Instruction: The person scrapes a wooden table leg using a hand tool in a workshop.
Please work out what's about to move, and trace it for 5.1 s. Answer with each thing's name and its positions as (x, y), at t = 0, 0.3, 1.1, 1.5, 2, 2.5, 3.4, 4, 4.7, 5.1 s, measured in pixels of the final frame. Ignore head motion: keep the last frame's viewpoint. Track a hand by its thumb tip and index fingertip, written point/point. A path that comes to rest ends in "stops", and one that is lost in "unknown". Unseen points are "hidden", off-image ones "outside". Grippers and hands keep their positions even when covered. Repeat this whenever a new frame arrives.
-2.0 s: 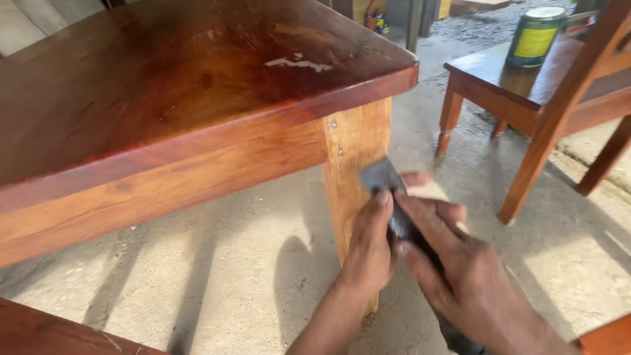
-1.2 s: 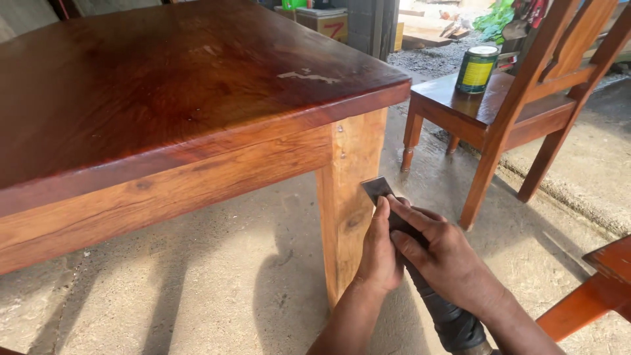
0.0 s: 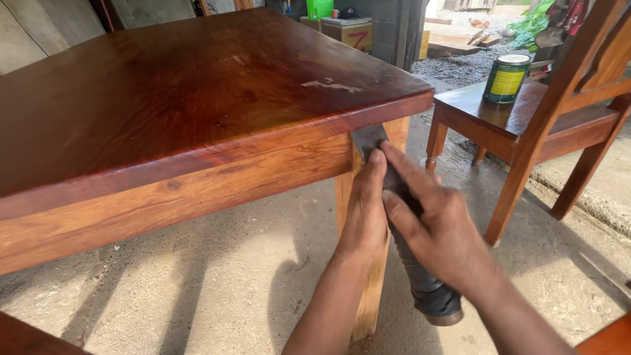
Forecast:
metal scraper with black wrapped handle: (404, 219) (404, 261) (394, 256) (410, 234) (398, 291) (431, 320) (396, 286) (392, 274) (396, 290) (384, 332)
left hand: (370, 153)/(408, 155) (388, 215)/(418, 234) (380, 212)/(399, 219) (389, 170)/(410, 184) (376, 250)/(396, 259) (389, 282)/(414, 290) (376, 223)/(403, 226) (368, 208)/(384, 227) (369, 216)/(385, 230) (367, 277)/(384, 289)
right hand: (389, 200)/(391, 146) (390, 259)/(402, 212) (386, 254)/(394, 209) (397, 214)/(403, 164) (385, 285)/(384, 243) (435, 299)/(408, 279) (389, 261)/(397, 218) (383, 250)/(385, 199) (387, 255)/(389, 209) (378, 309)/(383, 272)

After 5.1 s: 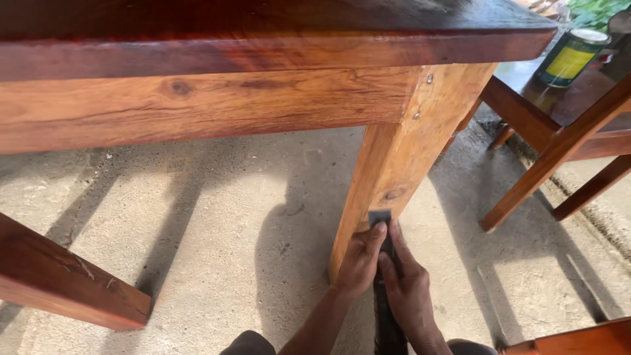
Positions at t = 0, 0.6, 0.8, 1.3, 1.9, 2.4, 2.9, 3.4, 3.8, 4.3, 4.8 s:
metal scraper with black wrapped handle: (385, 281) (440, 189) (388, 284) (371, 334) (337, 308) (335, 286) (298, 276) (298, 277) (291, 270) (272, 307) outside
left hand: (379, 228)/(392, 243) (452, 129)/(456, 141) (391, 229)/(399, 230) (349, 269)/(365, 276) (352, 266)/(358, 270) (362, 246)/(361, 251) (330, 258)/(330, 264) (327, 263)/(322, 271) (325, 257)/(315, 267) (301, 258)/(300, 269) (299, 284)/(311, 287)
right hand: (383, 260)/(395, 226) (442, 171)/(467, 128) (390, 253)/(402, 226) (366, 297)/(351, 280) (346, 277)/(334, 279) (353, 252)/(342, 248) (360, 281)/(355, 270) (407, 269)/(409, 263) (414, 267)/(414, 261) (387, 280)/(388, 281) (302, 351)/outside

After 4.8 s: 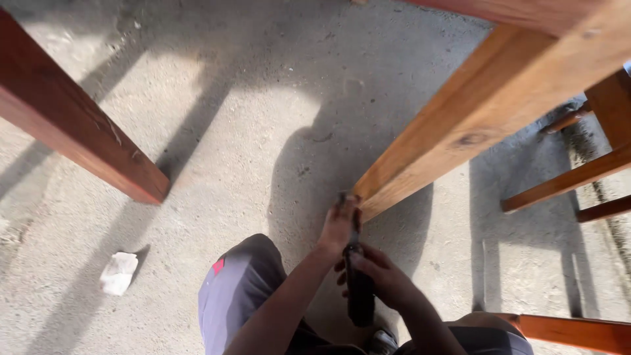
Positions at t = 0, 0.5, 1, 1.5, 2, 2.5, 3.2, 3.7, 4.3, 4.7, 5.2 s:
metal scraper with black wrapped handle: (356, 264) (375, 276) (383, 282) (388, 264) (362, 225) (349, 211) (358, 195) (353, 196) (351, 191) (378, 178) (356, 228)
left hand: (352, 197)/(361, 203) (387, 254)/(363, 241) (397, 262)/(373, 250) (383, 224)/(367, 221) (375, 193)/(372, 200) (345, 223)/(351, 210) (355, 203)/(364, 195) (351, 209)/(356, 191) (345, 201)/(355, 183) (355, 209)/(375, 166) (350, 239)/(358, 227)
right hand: (358, 253)/(340, 264) (381, 251)/(377, 254) (391, 256)/(382, 262) (385, 239)/(375, 248) (380, 206)/(367, 202) (377, 193)/(368, 192) (393, 179)/(382, 178) (392, 172)/(384, 169) (390, 178)/(380, 174) (428, 162)/(412, 159) (382, 206)/(374, 205)

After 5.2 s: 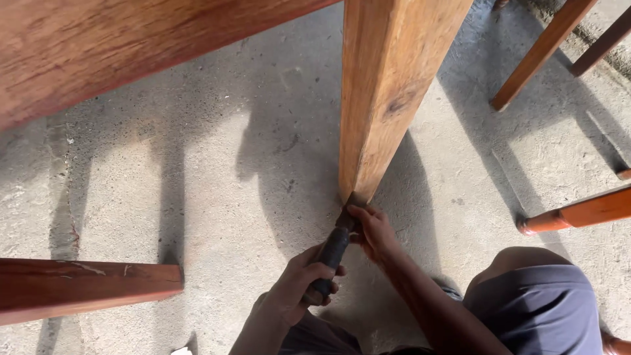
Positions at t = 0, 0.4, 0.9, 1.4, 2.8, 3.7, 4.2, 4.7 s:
metal scraper with black wrapped handle: (335, 247) (336, 241) (333, 244) (328, 232) (318, 216) (314, 209) (306, 210) (317, 214)
left hand: (329, 270)/(336, 247) (334, 273)/(337, 240) (337, 288)/(335, 241) (331, 263)/(330, 231) (295, 276)/(315, 209) (296, 247)/(300, 208) (287, 226)/(291, 207) (296, 265)/(299, 211)
right hand: (352, 209)/(345, 210) (352, 195)/(343, 197) (344, 190)/(337, 184) (343, 190)/(336, 194) (361, 177)/(350, 179) (357, 178)/(351, 184) (343, 186)/(336, 187) (364, 173)/(354, 179)

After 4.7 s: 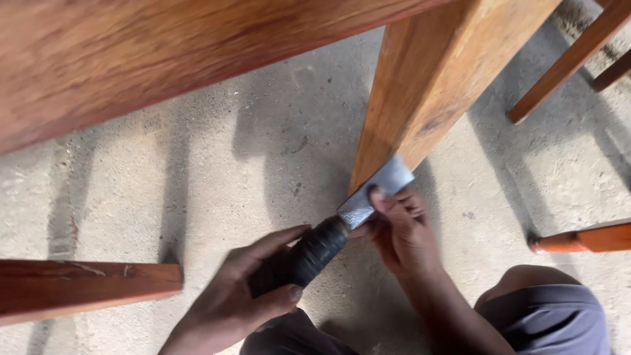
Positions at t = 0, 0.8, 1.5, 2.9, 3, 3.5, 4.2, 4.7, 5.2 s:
metal scraper with black wrapped handle: (328, 235) (341, 238) (340, 249) (329, 240) (331, 241) (324, 244) (325, 251) (333, 241) (335, 240)
left hand: (304, 291)/(310, 231) (328, 267)/(339, 226) (335, 266)/(341, 243) (324, 266)/(330, 231) (326, 273)/(327, 232) (316, 270)/(320, 240) (320, 279)/(327, 249) (323, 263)/(330, 240) (328, 260)/(334, 237)
right hand: (381, 193)/(369, 198) (385, 203)/(380, 202) (365, 214)/(356, 214) (363, 206)/(357, 204) (366, 210)/(365, 214) (357, 218)/(350, 217) (358, 220)/(352, 219) (365, 209)/(358, 207) (365, 209)/(360, 204)

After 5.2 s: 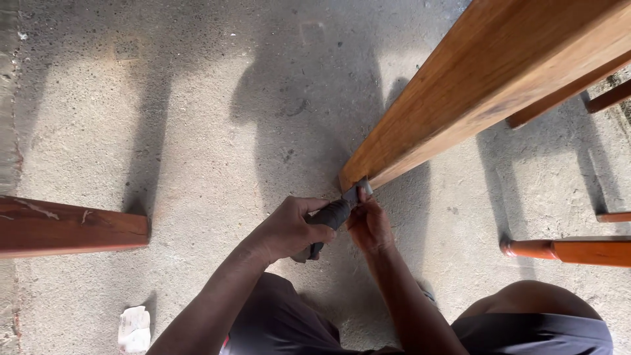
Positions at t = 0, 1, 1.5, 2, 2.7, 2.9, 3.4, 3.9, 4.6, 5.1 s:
metal scraper with black wrapped handle: (333, 216) (325, 228) (368, 241) (352, 262) (354, 242) (373, 247) (369, 254) (370, 244) (435, 276) (445, 279)
left hand: (331, 237)/(337, 214) (319, 247)/(323, 233) (347, 295)/(354, 240) (357, 242)/(335, 235) (362, 206)/(363, 198) (383, 204)/(383, 193) (370, 204)/(369, 206) (377, 194)/(378, 192) (403, 216)/(405, 212) (406, 158)/(395, 137)
right hand: (364, 189)/(359, 183) (357, 204)/(351, 203) (429, 203)/(419, 189) (357, 228)/(345, 226) (359, 205)/(347, 205) (377, 203)/(365, 203) (369, 210)/(359, 217) (375, 197)/(361, 203) (422, 243)/(410, 242) (434, 240)/(416, 232)

